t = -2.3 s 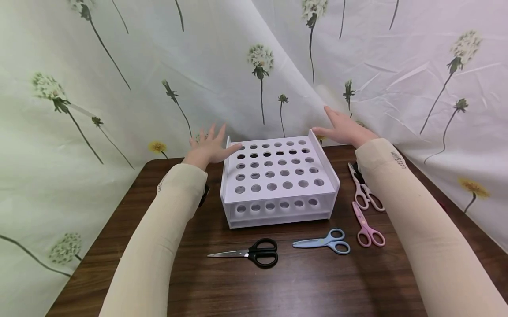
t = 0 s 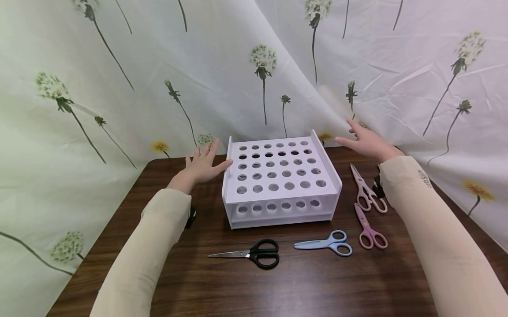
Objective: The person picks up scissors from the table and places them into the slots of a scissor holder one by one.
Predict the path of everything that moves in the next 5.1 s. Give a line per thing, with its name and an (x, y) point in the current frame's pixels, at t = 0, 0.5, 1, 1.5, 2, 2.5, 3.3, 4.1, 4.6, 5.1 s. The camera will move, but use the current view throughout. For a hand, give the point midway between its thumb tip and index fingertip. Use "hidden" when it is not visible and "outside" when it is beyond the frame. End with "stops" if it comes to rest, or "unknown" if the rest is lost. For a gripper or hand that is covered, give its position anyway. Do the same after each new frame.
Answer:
left hand: (214, 149) (216, 152) (220, 156) (221, 160) unknown
right hand: (331, 127) (336, 132) (340, 139) (347, 147) (352, 153) (357, 163) (359, 175) (357, 183) (355, 187) (357, 189)

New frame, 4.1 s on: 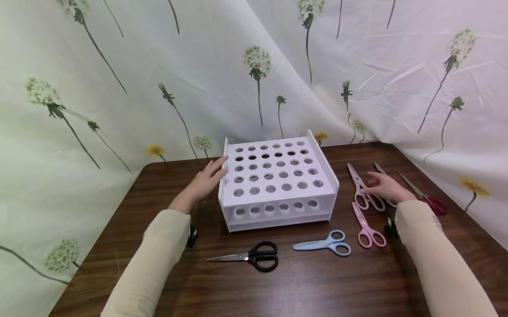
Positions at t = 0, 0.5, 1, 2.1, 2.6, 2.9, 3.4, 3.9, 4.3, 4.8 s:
pale pink scissors: (361, 187) (361, 187) (361, 186) (363, 167) (364, 157) (361, 152) (359, 151) (360, 143) (369, 138) (368, 129)
right hand: (354, 182) (351, 185) (354, 187) (353, 168) (351, 159) (352, 150) (352, 145) (350, 147) (357, 143) (359, 129)

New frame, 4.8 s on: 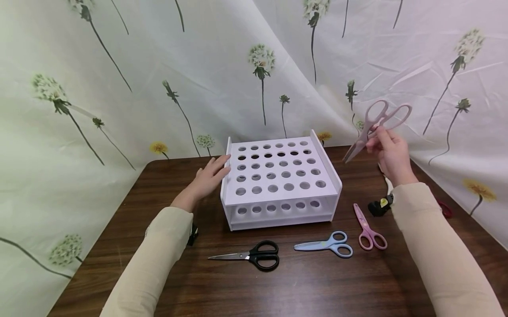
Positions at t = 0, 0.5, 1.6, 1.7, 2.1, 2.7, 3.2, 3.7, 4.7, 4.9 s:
pale pink scissors: (373, 129) (369, 111) (339, 120) (337, 120) (335, 125) (330, 132) (323, 138) (315, 146) stops
right hand: (364, 130) (362, 112) (332, 119) (331, 120) (327, 124) (322, 129) (314, 135) (310, 139) (313, 134) (313, 134)

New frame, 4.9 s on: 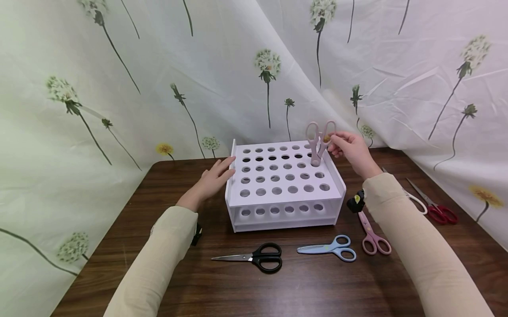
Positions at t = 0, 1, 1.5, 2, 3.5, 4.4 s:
right hand: (318, 137) (328, 137) (335, 138) (348, 140) (377, 152) (384, 161)

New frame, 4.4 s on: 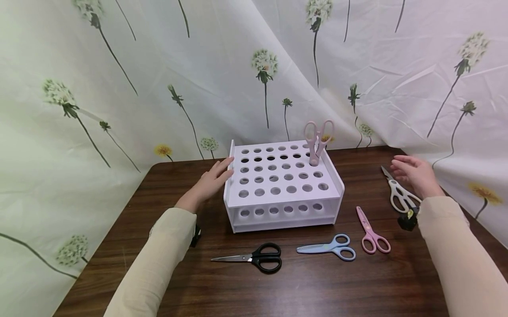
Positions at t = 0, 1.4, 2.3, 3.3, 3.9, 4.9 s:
white scissors: (397, 189) (397, 189) (399, 191) (400, 193) (400, 192) (400, 180)
right hand: (383, 160) (386, 180) (387, 190) (388, 190) (390, 190) (389, 173)

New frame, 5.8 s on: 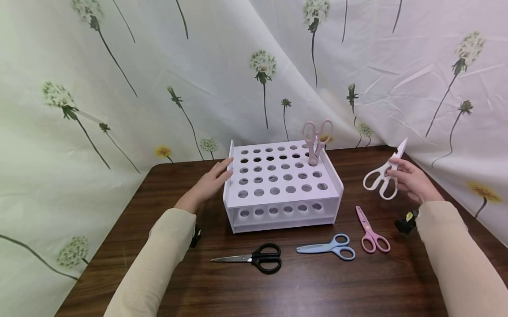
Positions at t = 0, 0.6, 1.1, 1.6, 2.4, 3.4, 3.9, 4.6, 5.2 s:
white scissors: (387, 168) (388, 167) (385, 162) (394, 157) (405, 141) (397, 133) (393, 130) (379, 126) (366, 128)
right hand: (378, 165) (382, 161) (378, 160) (379, 155) (383, 150) (379, 140) (378, 139) (363, 135) (350, 139)

